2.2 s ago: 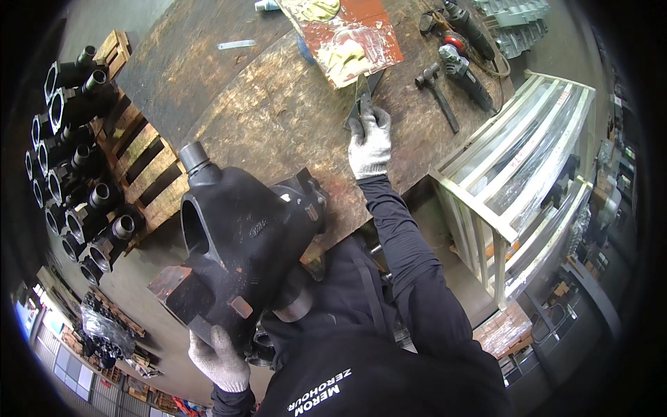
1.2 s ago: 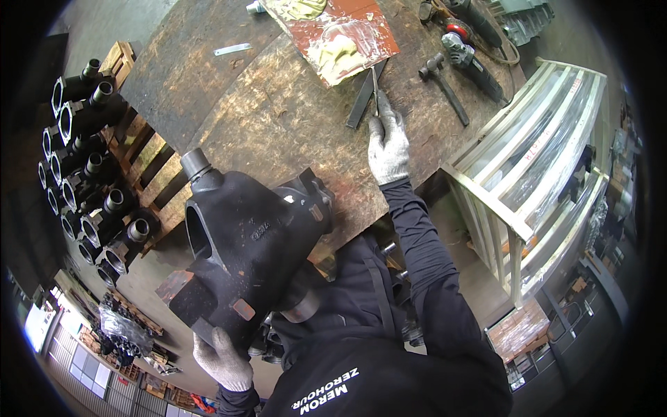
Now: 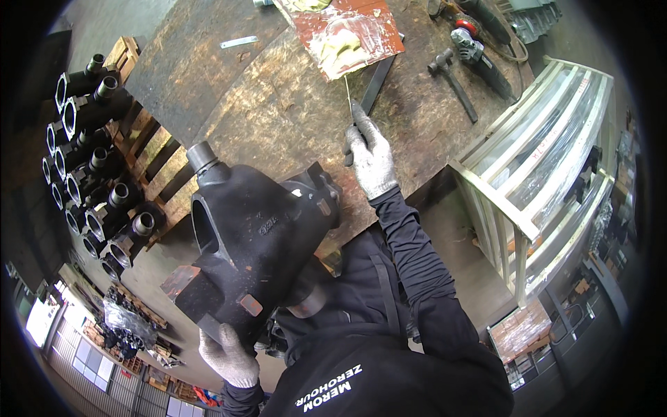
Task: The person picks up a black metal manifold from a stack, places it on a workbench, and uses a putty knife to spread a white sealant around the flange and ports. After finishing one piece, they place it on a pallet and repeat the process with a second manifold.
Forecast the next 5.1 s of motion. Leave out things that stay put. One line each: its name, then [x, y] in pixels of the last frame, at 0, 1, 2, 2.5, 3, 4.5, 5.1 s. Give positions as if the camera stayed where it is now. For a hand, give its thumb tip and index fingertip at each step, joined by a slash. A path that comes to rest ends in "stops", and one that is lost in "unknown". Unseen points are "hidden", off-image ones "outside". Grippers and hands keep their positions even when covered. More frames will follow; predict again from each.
putty knife: [351, 106] [372, 112] [330, 218] [321, 222] [320, 219] [317, 222] [325, 216]
left hand: [222, 324]/[216, 307] [224, 326]/[216, 308] [229, 330]/[216, 314] [231, 337]/[212, 324] [228, 341]/[209, 325] [220, 343]/[198, 327] [224, 332]/[206, 320]
right hand: [349, 132]/[350, 109] [382, 113]/[369, 107] [337, 236]/[333, 215] [327, 249]/[323, 215] [324, 245]/[319, 200] [322, 253]/[322, 222] [334, 242]/[325, 213]

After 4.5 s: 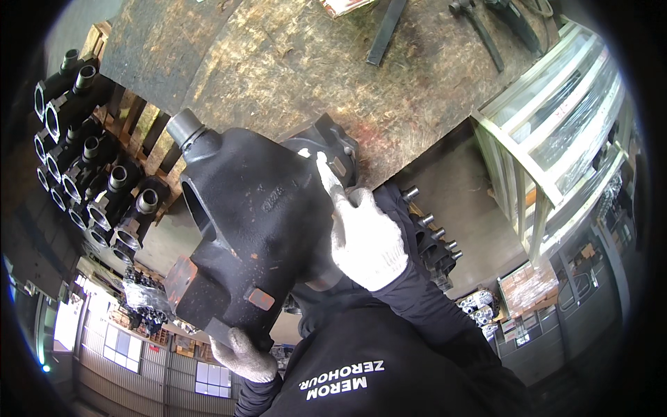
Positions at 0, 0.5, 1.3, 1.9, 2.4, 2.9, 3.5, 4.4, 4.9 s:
black metal manifold with putty patches: [252, 219] [253, 221] [246, 234] [258, 230] [264, 250] [266, 273] [246, 212] [257, 202] [264, 203]
putty knife: [332, 186] [342, 180] [353, 134] [366, 85] [348, 117] [396, 210] [422, 254] [471, 208] [478, 203]
left hand: [237, 330]/[213, 314] [240, 321]/[220, 308] [155, 271]/[183, 256] [193, 299]/[206, 271] [240, 325]/[229, 287] [262, 317]/[249, 301] [217, 283]/[214, 274] [252, 286]/[248, 282] [263, 286]/[256, 278]
right hand: [340, 222]/[338, 186] [355, 210]/[342, 177] [349, 165]/[358, 137] [342, 113]/[342, 107] [334, 119]/[322, 113] [372, 217]/[372, 202] [358, 291]/[387, 260] [436, 251]/[446, 214] [453, 244]/[457, 212]

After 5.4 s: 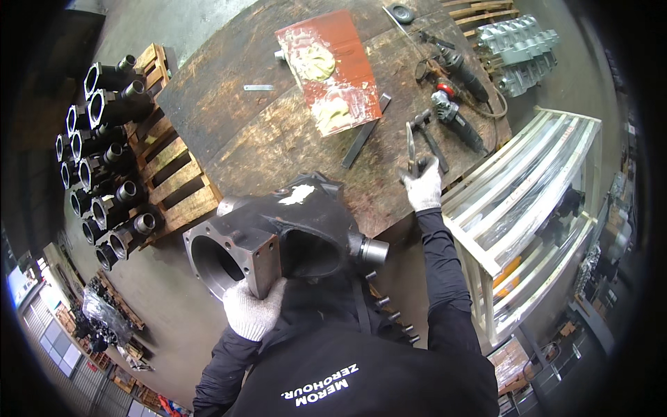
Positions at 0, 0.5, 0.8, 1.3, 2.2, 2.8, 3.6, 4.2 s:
black metal manifold with putty patches: [287, 235] [313, 241] [323, 246] [312, 257] [330, 223] [329, 225] [275, 234] [248, 270]
putty knife: [411, 152] [335, 83] stops
left hand: [279, 283]/[271, 281] [356, 272]/[338, 272] [365, 269]/[348, 270] [377, 282]/[350, 274] [180, 281]/[184, 279] [182, 297]/[186, 297] [150, 259]/[154, 257] [236, 255]/[233, 204]
right hand: [398, 171]/[420, 164] [342, 91]/[342, 72] [411, 101]/[415, 87] [403, 258]/[397, 242] [317, 198]/[341, 200] [317, 215]/[342, 212] [281, 276]/[290, 269] [307, 290]/[309, 289]

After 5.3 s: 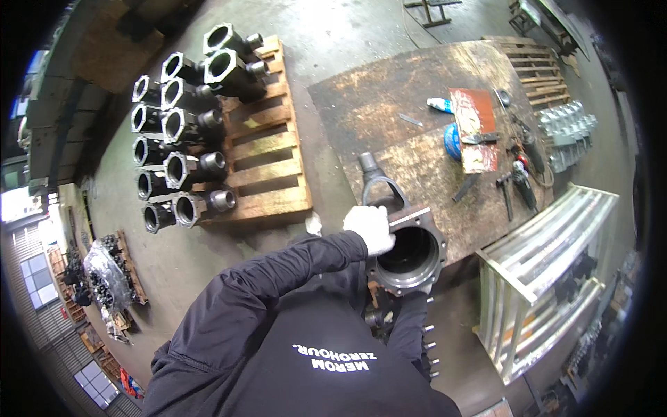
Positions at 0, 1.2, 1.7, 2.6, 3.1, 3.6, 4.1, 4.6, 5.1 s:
black metal manifold with putty patches: [398, 235] [355, 182] [249, 138] [256, 112] [247, 114] [245, 112] [233, 103] stops
left hand: [388, 235]/[377, 220] [333, 178]/[330, 175] [229, 153]/[232, 152] [241, 119]/[238, 123] [233, 121]/[230, 124] [232, 119]/[228, 121] [201, 133]/[190, 140] [228, 234]/[226, 237] [223, 268]/[220, 268]
right hand: [430, 255]/[419, 249] [432, 211]/[421, 217] [339, 141]/[332, 150] [304, 105]/[299, 112] [296, 103]/[292, 113] [299, 101]/[292, 110] [315, 89]/[317, 98] [359, 111]/[347, 113] [418, 284]/[409, 289]

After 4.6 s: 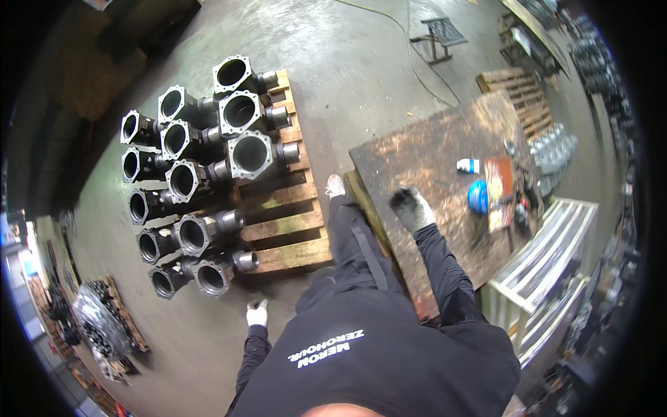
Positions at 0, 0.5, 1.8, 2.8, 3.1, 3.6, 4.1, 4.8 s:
black metal manifold: hidden hidden [548, 277] [548, 277] [548, 277] [543, 272] [532, 273] [530, 290]
left hand: [264, 300]/[259, 301] [261, 332]/[255, 330] [393, 304]/[388, 299] [531, 299]/[532, 290] [546, 281]/[546, 265] [538, 272]/[543, 262] stops
right hand: [414, 187]/[401, 187] [447, 317]/[442, 323] [432, 366]/[428, 365] [514, 339]/[518, 339] [516, 336]/[520, 334] [526, 289]/[535, 281] [514, 291]/[514, 289] [499, 311]/[500, 310]

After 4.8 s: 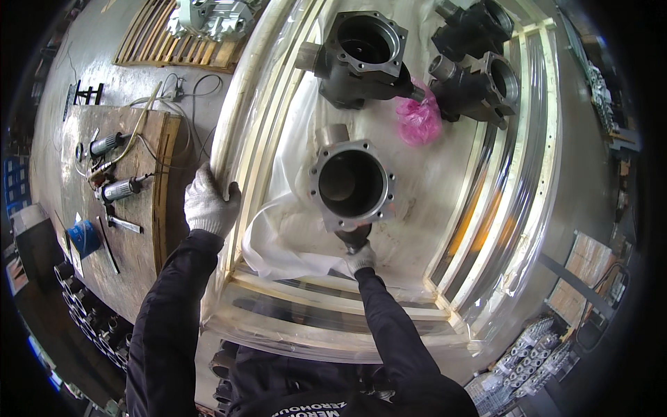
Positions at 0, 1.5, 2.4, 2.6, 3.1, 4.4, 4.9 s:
black metal manifold: [349, 186] [327, 275] outside [141, 408] [108, 332] [95, 323] [95, 323]
left hand: [230, 186]/[207, 165] [273, 224]/[269, 231] [164, 349]/[172, 334] [141, 323]/[149, 314] [105, 325]/[114, 325] [209, 375]/[216, 372] [183, 386]/[185, 385]
right hand: [346, 253]/[358, 243] [386, 274]/[381, 278] [447, 383]/[461, 352] outside [131, 271]/[139, 267] [119, 240]/[131, 234] [176, 236]/[192, 245]

